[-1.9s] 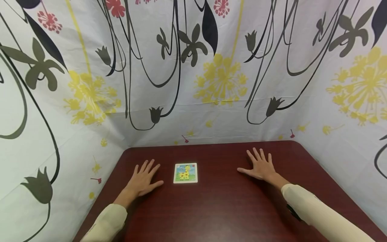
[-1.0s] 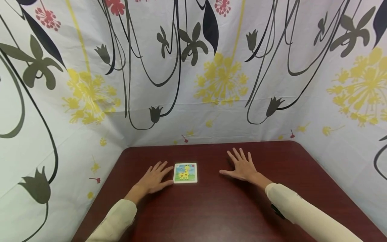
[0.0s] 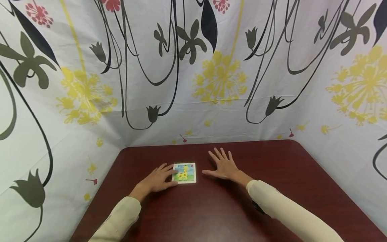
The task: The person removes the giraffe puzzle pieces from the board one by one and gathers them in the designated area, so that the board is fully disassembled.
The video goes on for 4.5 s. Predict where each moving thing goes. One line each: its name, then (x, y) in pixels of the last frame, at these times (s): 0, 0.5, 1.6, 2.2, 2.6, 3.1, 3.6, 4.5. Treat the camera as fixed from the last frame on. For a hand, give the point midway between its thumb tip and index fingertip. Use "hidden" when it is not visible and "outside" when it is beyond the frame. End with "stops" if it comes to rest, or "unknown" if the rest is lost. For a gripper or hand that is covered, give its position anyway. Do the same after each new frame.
light blue sky corner puzzle piece: (179, 167) (179, 167) (179, 167) (179, 167) (178, 166) (178, 167) (178, 166) (188, 161)

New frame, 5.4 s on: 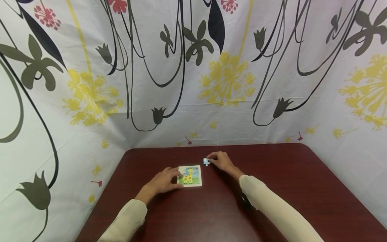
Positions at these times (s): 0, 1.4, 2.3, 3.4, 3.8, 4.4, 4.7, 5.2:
puzzle piece with yellow giraffe head: (190, 169) (190, 169) (189, 170) (189, 169) (192, 165) (205, 160) (213, 160) (216, 161)
right hand: (212, 159) (194, 168) (190, 173) (192, 167) (196, 163) (210, 158) (217, 157) (220, 158)

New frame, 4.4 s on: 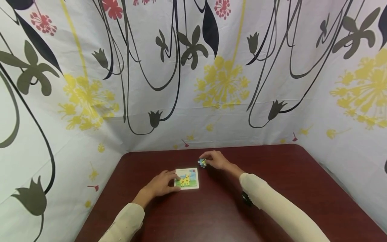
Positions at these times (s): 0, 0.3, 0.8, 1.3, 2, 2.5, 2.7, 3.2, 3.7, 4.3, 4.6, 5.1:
puzzle piece with yellow giraffe head: (202, 162) (209, 162) (213, 163) stops
blue corner puzzle piece with red mark: (193, 171) (193, 171) (193, 171) (193, 171) (193, 171) (193, 171) (193, 171) (193, 173) (193, 172) (193, 170) (198, 167) (213, 162)
right hand: (206, 160) (213, 159) (216, 160) (217, 161) (205, 167) (201, 170) (198, 172) (194, 175) (194, 174) (196, 167) (201, 163) (217, 159)

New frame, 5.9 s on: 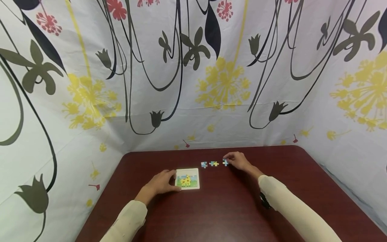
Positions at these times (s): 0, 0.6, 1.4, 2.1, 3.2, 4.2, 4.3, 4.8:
blue-green edge puzzle piece with yellow tab: (181, 179) (181, 179) (181, 179) (181, 179) (181, 179) (187, 175) (188, 175) (198, 170)
right hand: (229, 159) (226, 161) (208, 165) (194, 172) (186, 178) (190, 172) (190, 172) (204, 168)

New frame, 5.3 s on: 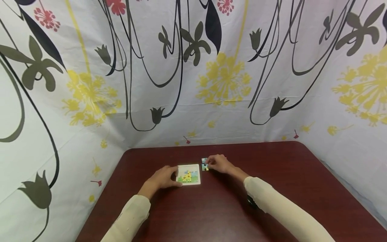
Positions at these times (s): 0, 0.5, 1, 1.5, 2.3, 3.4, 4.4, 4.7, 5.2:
yellow and blue giraffe body puzzle piece: (189, 174) (189, 174) (189, 174) (189, 174) (188, 173) (189, 171) (214, 168) stops
right hand: (211, 165) (211, 165) (207, 166) (200, 169) (191, 173) (193, 167) (219, 161) stops

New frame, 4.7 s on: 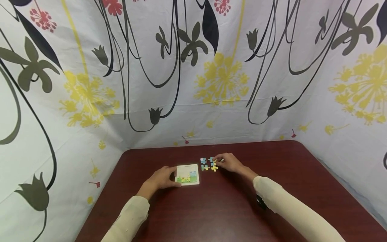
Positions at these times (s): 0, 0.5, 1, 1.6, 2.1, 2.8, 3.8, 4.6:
blue and green edge puzzle piece: (193, 174) (193, 174) (193, 174) (193, 174) (193, 174) (193, 172) (194, 171) (212, 164)
right hand: (218, 162) (218, 162) (211, 165) (202, 169) (195, 173) (196, 173) (196, 170) (217, 162)

